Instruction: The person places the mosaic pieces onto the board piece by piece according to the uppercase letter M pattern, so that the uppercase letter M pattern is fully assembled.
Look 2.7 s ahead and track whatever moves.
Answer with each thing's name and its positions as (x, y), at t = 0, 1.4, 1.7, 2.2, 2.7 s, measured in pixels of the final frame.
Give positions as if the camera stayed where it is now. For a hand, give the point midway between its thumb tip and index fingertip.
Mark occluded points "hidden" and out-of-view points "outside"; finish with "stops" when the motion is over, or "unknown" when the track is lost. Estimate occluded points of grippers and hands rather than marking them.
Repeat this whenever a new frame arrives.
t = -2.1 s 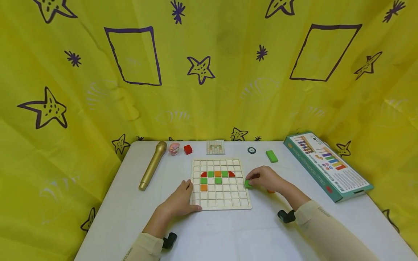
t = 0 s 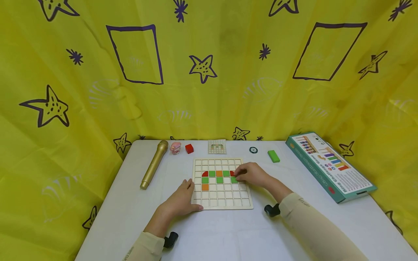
right hand: (239, 178) (272, 189) stops

